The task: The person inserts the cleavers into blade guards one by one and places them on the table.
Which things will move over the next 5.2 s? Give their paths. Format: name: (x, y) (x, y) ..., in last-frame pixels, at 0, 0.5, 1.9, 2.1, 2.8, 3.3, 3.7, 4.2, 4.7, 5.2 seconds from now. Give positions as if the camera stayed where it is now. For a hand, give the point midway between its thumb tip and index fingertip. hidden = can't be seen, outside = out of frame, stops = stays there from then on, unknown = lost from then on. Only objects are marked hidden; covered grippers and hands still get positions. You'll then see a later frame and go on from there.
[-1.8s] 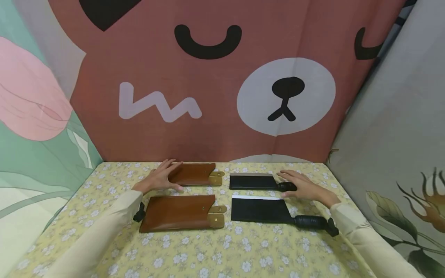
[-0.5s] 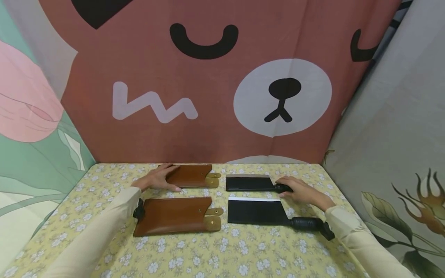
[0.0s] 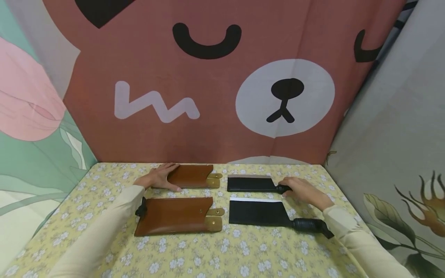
smaller black cleaver: (259, 184) (259, 184) (247, 178) (245, 179) (239, 179) (239, 178) (238, 178) (234, 177) stops
right hand: (283, 191) (282, 191) (269, 186) (268, 186) (262, 186) (261, 185) (260, 185) (256, 184) stops

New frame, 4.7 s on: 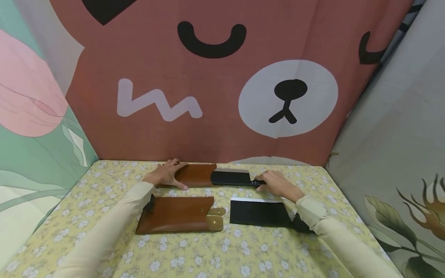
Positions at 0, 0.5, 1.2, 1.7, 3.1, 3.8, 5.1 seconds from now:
smaller black cleaver: (236, 178) (233, 179) (229, 179) (226, 179) (223, 179) (221, 179) (218, 179)
right hand: (257, 186) (254, 186) (249, 186) (245, 186) (243, 187) (240, 186) (230, 185)

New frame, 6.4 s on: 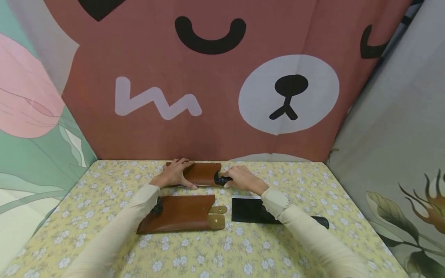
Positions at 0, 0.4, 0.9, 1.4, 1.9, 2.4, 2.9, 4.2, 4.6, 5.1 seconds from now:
larger black cleaver: (259, 212) (259, 212) (259, 212) (259, 212) (259, 212) (259, 212) (259, 212) (285, 221) (285, 219) (280, 216)
left hand: (197, 174) (197, 174) (197, 174) (197, 173) (192, 178) (193, 186) (198, 195) unknown
right hand: (226, 185) (227, 185) (226, 184) (233, 180) (246, 185) (257, 190) (269, 200) (300, 231) (300, 229) (293, 223)

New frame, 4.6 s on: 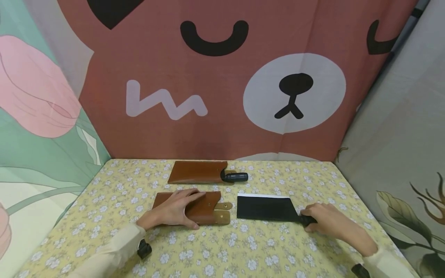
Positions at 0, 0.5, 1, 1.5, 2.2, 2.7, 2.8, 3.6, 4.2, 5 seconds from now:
larger black cleaver: (281, 209) (275, 206) (266, 206) (261, 206) (257, 204) (253, 202) (253, 202) (249, 201) (244, 202) (232, 202)
right hand: (305, 227) (298, 221) (290, 219) (285, 217) (281, 216) (276, 215) (275, 215) (270, 215) (264, 216) (252, 218)

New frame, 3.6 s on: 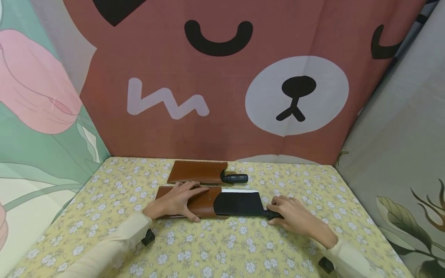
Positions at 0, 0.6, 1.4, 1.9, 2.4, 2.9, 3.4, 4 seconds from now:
larger black cleaver: (250, 204) (244, 204) (233, 205) (229, 206) (227, 206) (228, 207) (228, 210) (229, 211)
right hand: (269, 217) (263, 219) (251, 220) (245, 219) (240, 216) (237, 215) stops

